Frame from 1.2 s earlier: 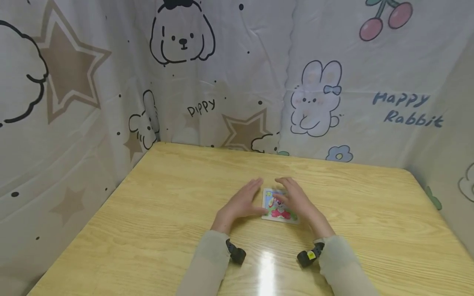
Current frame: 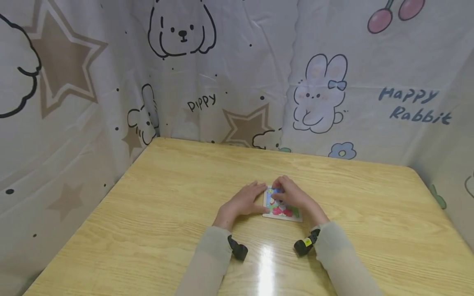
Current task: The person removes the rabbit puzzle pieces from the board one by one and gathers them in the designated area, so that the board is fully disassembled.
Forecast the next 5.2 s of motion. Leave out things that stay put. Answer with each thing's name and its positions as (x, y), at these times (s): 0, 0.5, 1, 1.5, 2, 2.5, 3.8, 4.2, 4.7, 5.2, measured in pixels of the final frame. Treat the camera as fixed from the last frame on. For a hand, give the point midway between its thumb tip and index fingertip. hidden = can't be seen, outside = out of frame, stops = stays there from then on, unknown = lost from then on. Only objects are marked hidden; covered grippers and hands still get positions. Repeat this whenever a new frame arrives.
blue puzzle piece with yellow-green spot: (272, 192) (272, 191) (271, 191) (277, 192) (293, 195) (308, 197) (315, 199) hidden hidden hidden
right hand: (270, 190) (271, 189) (271, 188) (280, 187) (294, 189) (308, 192) (312, 192) (299, 192) (283, 191) (276, 191)

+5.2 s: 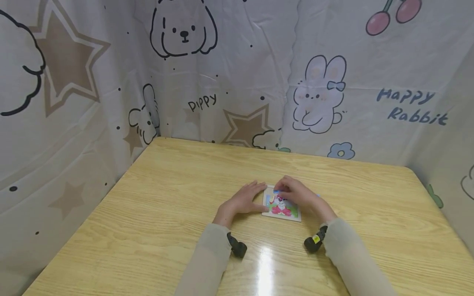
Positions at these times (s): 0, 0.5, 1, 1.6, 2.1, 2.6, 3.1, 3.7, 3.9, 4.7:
blue puzzle piece with red edge: (278, 192) (278, 191) (279, 190) (280, 192) (280, 191) (290, 192) (304, 193) (322, 196) (326, 197) (330, 199)
right hand: (276, 190) (274, 191) (275, 190) (280, 188) (280, 187) (290, 188) (304, 189) (319, 192) (323, 193) (328, 195)

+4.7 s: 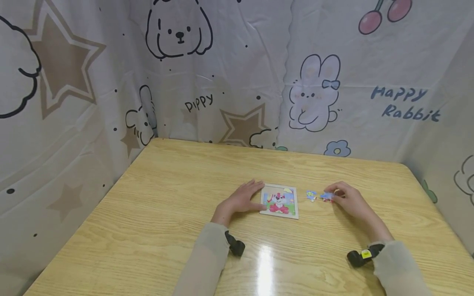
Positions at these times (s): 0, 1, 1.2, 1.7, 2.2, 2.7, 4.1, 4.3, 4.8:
right hand: (325, 193) (313, 190) (302, 191) (286, 193) (285, 193) (285, 194) (285, 190) (287, 189) (290, 186)

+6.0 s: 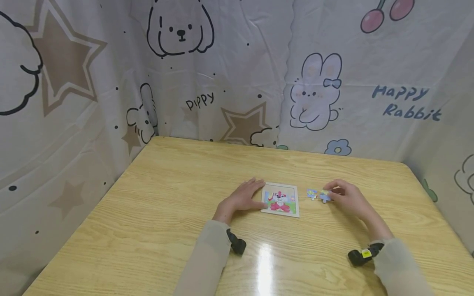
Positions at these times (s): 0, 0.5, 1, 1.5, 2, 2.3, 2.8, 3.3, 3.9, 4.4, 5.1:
blue puzzle piece with pale yellow cloud: (325, 197) (338, 199) (346, 201) stops
right hand: (324, 190) (335, 192) (343, 194) (341, 193) (337, 191) (323, 190) (297, 189) (277, 191) (270, 193) (269, 191) (277, 191)

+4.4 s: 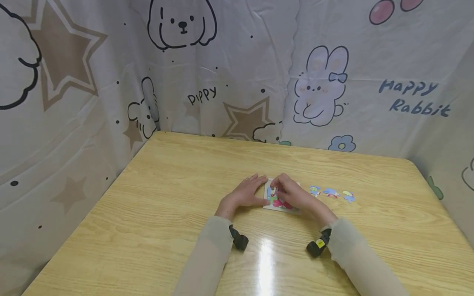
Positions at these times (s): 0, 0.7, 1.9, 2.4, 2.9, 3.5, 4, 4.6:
blue puzzle piece with rabbit ear: (273, 192) (279, 193) (309, 199) (316, 201) (316, 202) hidden hidden hidden
right hand: (272, 188) (280, 188) (310, 193) (316, 196) (315, 197) (304, 194) (286, 190) (281, 191)

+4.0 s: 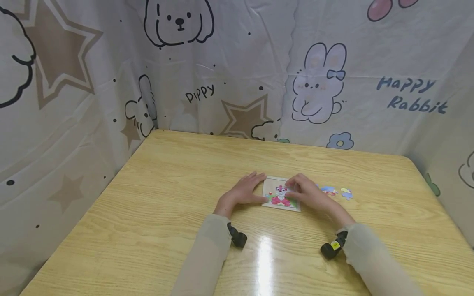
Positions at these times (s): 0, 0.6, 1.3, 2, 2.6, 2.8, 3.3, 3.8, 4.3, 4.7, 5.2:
puzzle piece with rabbit face: (281, 192) (281, 190) (279, 190) (288, 190) (305, 194) (311, 195) (323, 199) (332, 201) (332, 201) (331, 202) hidden
right hand: (284, 188) (279, 189) (278, 187) (287, 186) (305, 190) (310, 191) (322, 194) (330, 196) (331, 197) (329, 196) (303, 191)

